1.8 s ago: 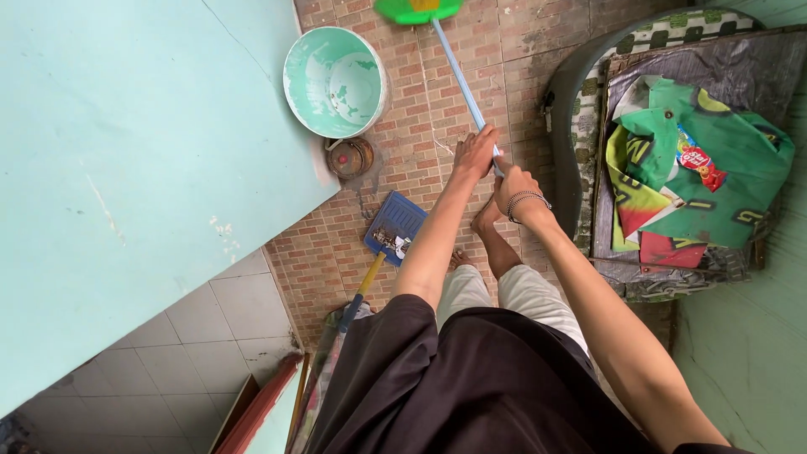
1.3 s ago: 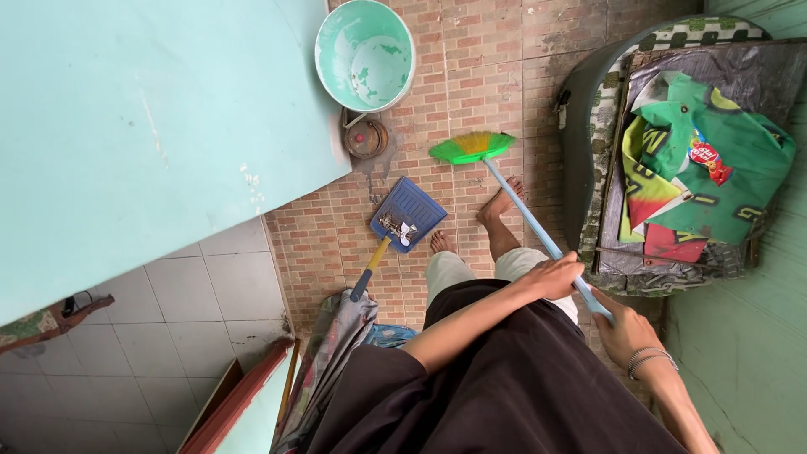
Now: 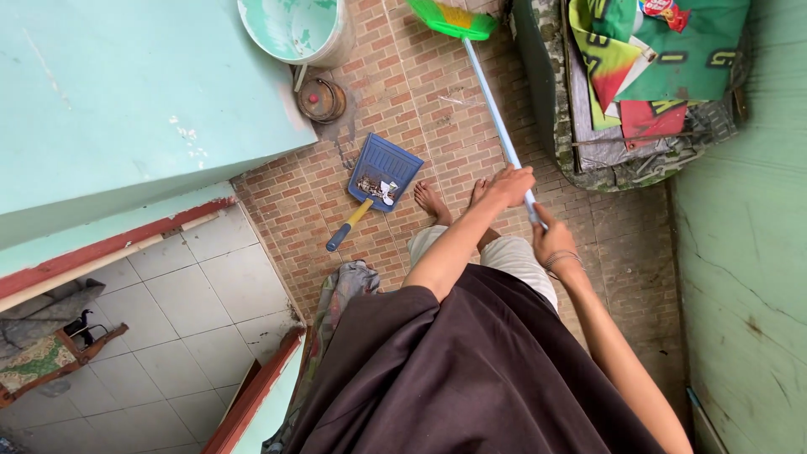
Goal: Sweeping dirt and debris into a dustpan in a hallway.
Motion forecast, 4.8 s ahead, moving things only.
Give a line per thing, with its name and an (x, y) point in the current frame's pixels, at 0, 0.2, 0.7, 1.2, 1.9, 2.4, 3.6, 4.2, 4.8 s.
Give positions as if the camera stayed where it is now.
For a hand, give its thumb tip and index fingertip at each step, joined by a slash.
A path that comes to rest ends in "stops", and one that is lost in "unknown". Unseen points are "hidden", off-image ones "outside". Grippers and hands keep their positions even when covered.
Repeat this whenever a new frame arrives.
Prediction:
green broom with light blue handle: (492, 108) (496, 155) (544, 154) (496, 167) (397, 161) (442, 203) (471, 188) (448, 197) (446, 189)
blue dustpan with yellow handle: (380, 182) (380, 182) (380, 182) (380, 182) (377, 183) (365, 196) (356, 194) (365, 172) (353, 187)
left hand: (520, 196)/(525, 194) (512, 225)/(514, 219) (557, 255)/(576, 236) (362, 247)/(329, 229) (350, 238)/(339, 227) (326, 257)/(324, 251) (319, 248)/(317, 243) (327, 217)/(323, 212) (307, 232)/(304, 229)
right hand: (538, 223)/(536, 204) (529, 247)/(528, 230) (577, 296)/(581, 267) (522, 274)/(530, 255) (453, 270)/(458, 247) (495, 313)/(504, 293) (549, 297)/(556, 281) (511, 301)/(521, 284) (511, 297)/(518, 272)

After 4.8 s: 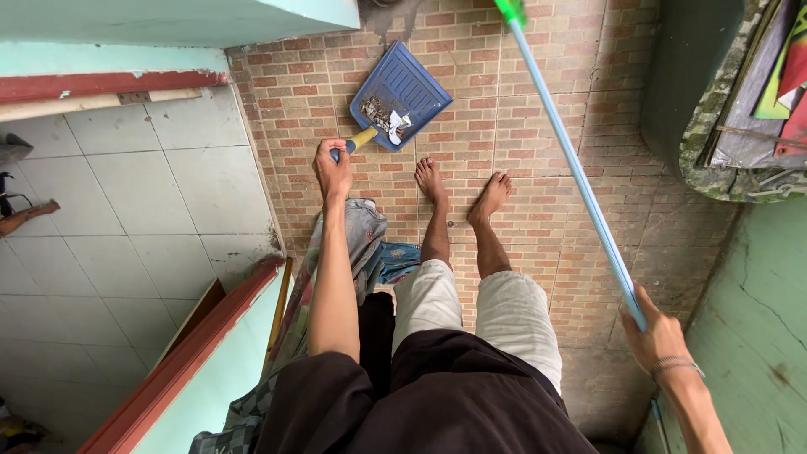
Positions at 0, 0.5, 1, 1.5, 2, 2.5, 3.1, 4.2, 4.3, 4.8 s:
green broom with light blue handle: (565, 141) (495, 178) (598, 113) (481, 191) (494, 180) (535, 169) (635, 125) (626, 72) (613, 105) (649, 195)
blue dustpan with yellow handle: (393, 106) (383, 107) (380, 118) (379, 113) (382, 115) (395, 114) (505, 36) (511, 88) (506, 92) (472, 100)
left hand: (343, 148)/(341, 143) (337, 158)/(334, 154) (345, 169)/(342, 164) (338, 174)/(336, 165) (343, 177)/(335, 167) (361, 193)/(350, 192) (457, 183)/(446, 170) (462, 163)/(465, 156) (457, 166)/(461, 164) (421, 152)/(429, 151)
right hand: (620, 312)/(636, 281) (584, 358)/(593, 325) (625, 256)/(642, 226) (573, 359)/(581, 324) (553, 355)/(566, 324) (588, 348)/(605, 316) (607, 257)/(617, 234) (610, 204)/(619, 171) (605, 255)/(613, 226) (677, 358)/(689, 328)

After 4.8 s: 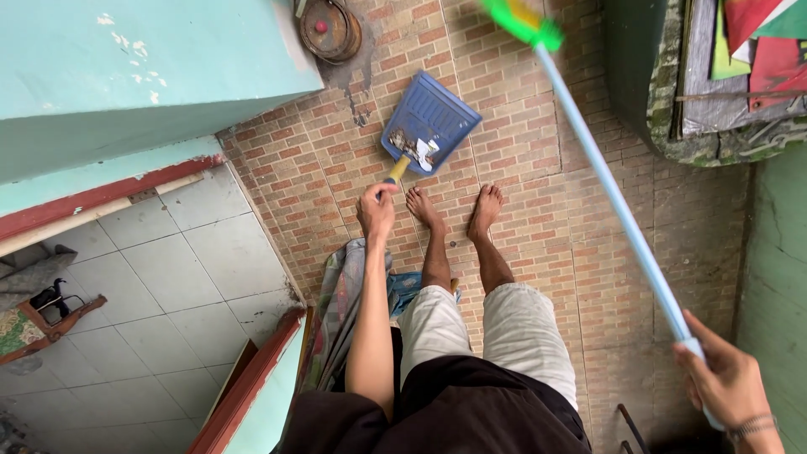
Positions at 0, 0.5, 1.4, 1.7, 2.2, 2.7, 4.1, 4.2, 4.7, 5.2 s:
green broom with light blue handle: (610, 187) (544, 181) (504, 218) (519, 171) (487, 236) (510, 152) (414, 110) (400, 104) (367, 29) outside
blue dustpan with yellow handle: (422, 134) (409, 102) (400, 129) (389, 137) (377, 145) (372, 157) (369, 130) (369, 128) (375, 118) (385, 98)
left hand: (386, 192)/(393, 189) (388, 140)/(389, 140) (378, 174)/(379, 171) (354, 186)/(355, 184) (359, 203)/(359, 197) (363, 226)/(358, 215) (383, 222)/(374, 210) (384, 221)/(373, 209) (385, 211)/(373, 200) (388, 178)/(390, 174)
right hand: (678, 351)/(686, 316) (582, 332)/(590, 303) (580, 376)/(580, 346) (591, 339)/(598, 302) (583, 360)/(578, 323) (569, 313)/(585, 270) (475, 262)/(485, 224) (460, 247)/(470, 209) (422, 135)/(424, 101) (474, 80)/(460, 40)

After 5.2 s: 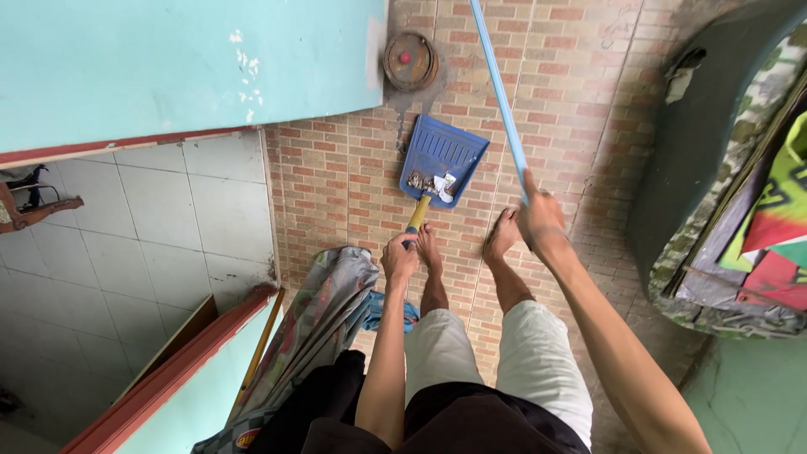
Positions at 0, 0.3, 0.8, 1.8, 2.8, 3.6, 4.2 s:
green broom with light blue handle: (497, 82) (551, 151) (503, 64) (527, 60) (607, 104) (596, 189) (519, 294)
blue dustpan with yellow handle: (439, 172) (445, 168) (466, 152) (483, 130) (448, 162) (419, 192) (421, 208)
left hand: (413, 242)/(416, 238) (421, 244)/(425, 237) (459, 204)/(459, 198) (484, 197)/(485, 189) (432, 234)/(436, 222) (392, 268)/(392, 251) (387, 277)/(387, 259)
right hand: (525, 206)/(528, 167) (622, 314)/(628, 274) (578, 179)/(575, 149) (624, 184)/(619, 151) (637, 243)/(653, 211) (630, 362)/(645, 329) (518, 444)/(533, 415)

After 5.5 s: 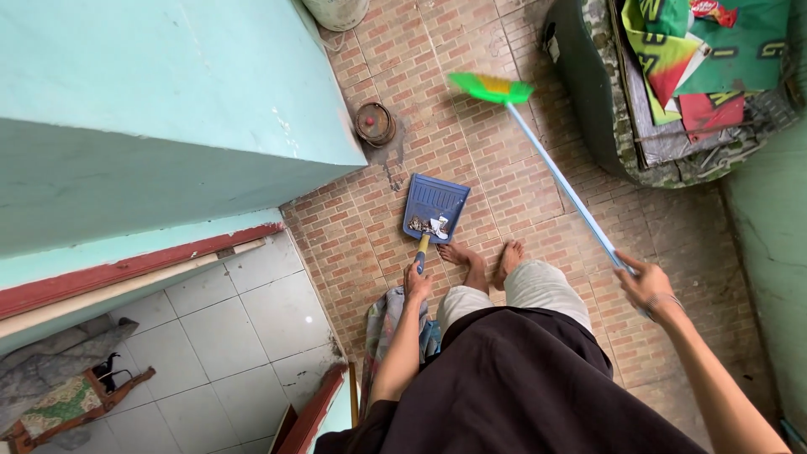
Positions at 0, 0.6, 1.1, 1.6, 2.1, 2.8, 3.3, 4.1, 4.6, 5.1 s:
green broom with light blue handle: (555, 172) (570, 235) (602, 230) (506, 238) (496, 200) (555, 216) (511, 252) (498, 258) (535, 207) (524, 224)
blue dustpan with yellow handle: (431, 216) (453, 217) (462, 218) (443, 213) (422, 216) (423, 212) (418, 207) (410, 221) (421, 205) (410, 210)
left hand: (432, 272)/(417, 257) (442, 277)/(411, 258) (441, 286)/(408, 268) (424, 261)/(404, 253) (390, 274)/(382, 266) (398, 248)/(386, 234) (400, 238)/(388, 224) (389, 264)/(378, 254) (428, 316)/(422, 322) (440, 317)/(436, 328)
right hand: (614, 271)/(616, 252) (636, 332)/(632, 308) (599, 336)/(615, 308) (548, 334)/(549, 306) (571, 285)/(562, 256) (630, 321)/(629, 293) (619, 355)/(616, 328) (607, 370)/(600, 339) (615, 332)/(617, 301) (632, 336)/(626, 303)

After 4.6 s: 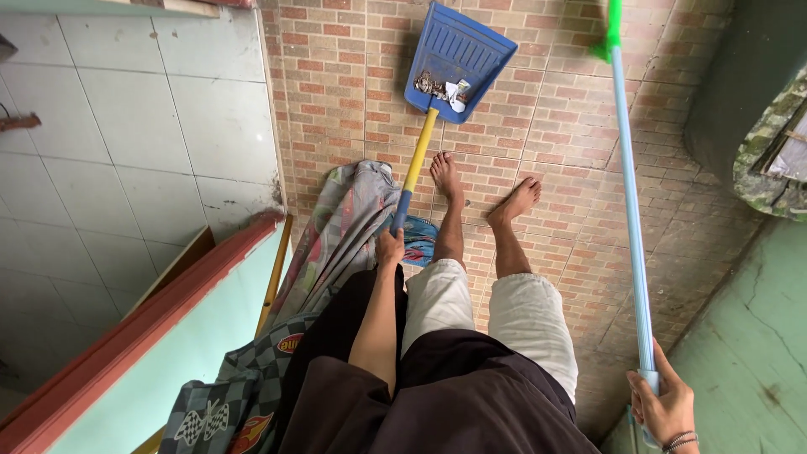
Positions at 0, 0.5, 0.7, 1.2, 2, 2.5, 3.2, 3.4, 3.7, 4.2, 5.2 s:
green broom with light blue handle: (628, 170) (593, 183) (587, 169) (436, 97) (513, 75) (438, 87) (339, 172) (376, 80) (418, 20) (293, 177) (385, 35)
blue dustpan with yellow handle: (451, 76) (434, 74) (420, 94) (423, 136) (431, 134) stops
left hand: (402, 226)/(390, 228) (416, 235)/(405, 244) (417, 229)/(409, 238) (441, 217)/(428, 220) (404, 199)/(392, 211) (356, 260)/(330, 258) (373, 290)/(355, 299) (364, 290)/(348, 301) (363, 291)/(346, 303) (378, 299)/(363, 311) (386, 291)/(373, 300)
right hand: (627, 374)/(650, 338) (640, 383)/(657, 344) (671, 371)/(684, 324) (633, 193)/(603, 152) (724, 144)/(702, 113) (652, 96)/(615, 78) (420, 106)/(396, 107) outside (566, 5)/outside (347, 99)/(333, 107) outside

